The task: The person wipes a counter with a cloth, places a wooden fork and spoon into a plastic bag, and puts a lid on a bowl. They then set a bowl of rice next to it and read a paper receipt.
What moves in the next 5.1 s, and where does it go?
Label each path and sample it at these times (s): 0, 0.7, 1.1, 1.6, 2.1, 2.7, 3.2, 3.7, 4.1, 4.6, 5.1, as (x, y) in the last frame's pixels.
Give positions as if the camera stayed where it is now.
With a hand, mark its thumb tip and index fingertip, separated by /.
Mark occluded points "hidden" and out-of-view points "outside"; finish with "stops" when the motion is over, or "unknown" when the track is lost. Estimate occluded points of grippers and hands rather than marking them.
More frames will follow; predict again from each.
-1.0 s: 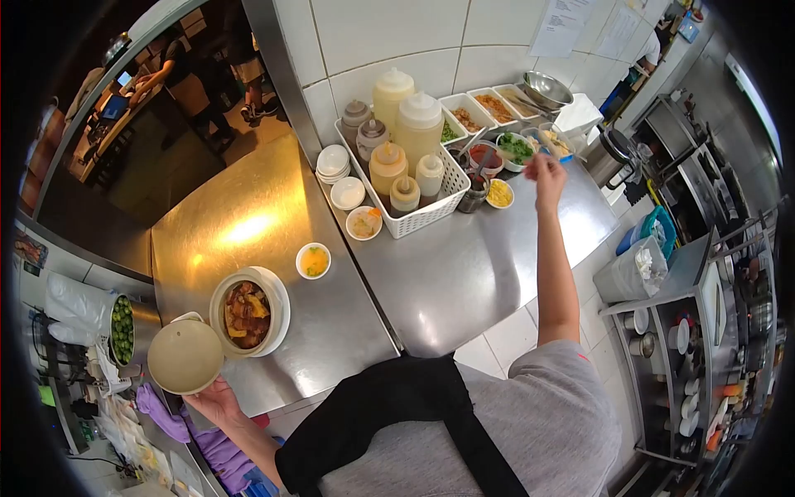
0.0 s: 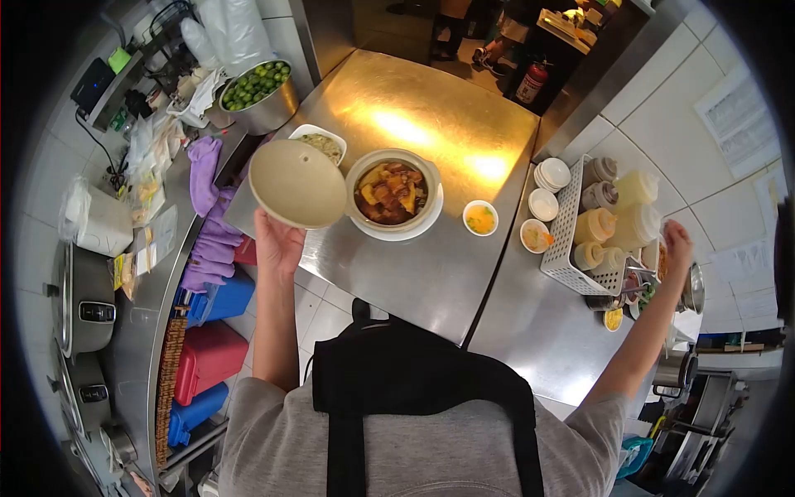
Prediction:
beige ceramic lid: (297, 184) (324, 168) (356, 151) (400, 190) (384, 164) stops
beige clay pot of stew: (393, 193) (393, 193) (393, 193) (393, 193) (389, 193) (377, 167) stops
white round plate: (395, 206) (395, 206) (395, 206) (395, 206) (389, 203) (369, 175) stops
white bowl of fried rice: (319, 145) (319, 145) (319, 145) (319, 145) (314, 162) (337, 137) (326, 132) stops
paper receipt: hidden hidden hidden hidden hidden hidden hidden hidden (210, 196) (170, 245) (159, 265)
left hand: (263, 199)/(285, 187) (276, 174)/(298, 168) (315, 141)/(325, 130) (388, 193)/(396, 162) (274, 176)/(264, 172) (297, 154)/(300, 148) (251, 194)/(266, 187) (208, 160)/(221, 151) (210, 192)/(222, 181) (169, 243)/(170, 237) (140, 279)/(152, 264)
right hand: (669, 223)/(667, 219) (383, 162)/(387, 159) (402, 161)/(403, 155) (444, 226)/(444, 232) (409, 235)/(398, 234) (425, 214)/(424, 220) unknown

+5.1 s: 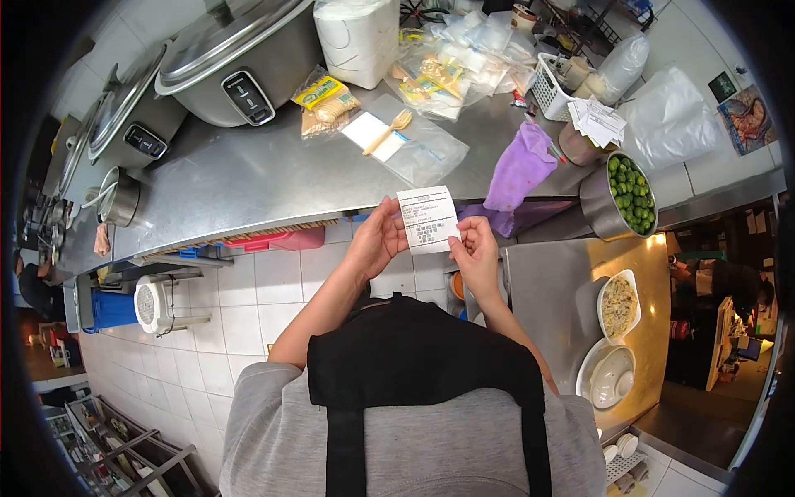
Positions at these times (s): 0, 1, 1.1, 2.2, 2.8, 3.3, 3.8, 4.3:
paper receipt: (429, 220) (330, 198) (333, 198) (406, 226) (500, 169) (624, 106) stops
left hand: (388, 197)/(417, 199) (287, 195)/(297, 178) (290, 194)/(300, 178) (366, 215)/(388, 206) (380, 235)/(384, 223) (309, 258)/(326, 258) (308, 242)/(323, 239) (297, 253)/(311, 249)
right hand: (451, 238)/(459, 227) (355, 211)/(359, 197) (358, 212)/(362, 198) (430, 242)/(432, 230) (517, 178)/(504, 156) (634, 104)/(634, 93) stops

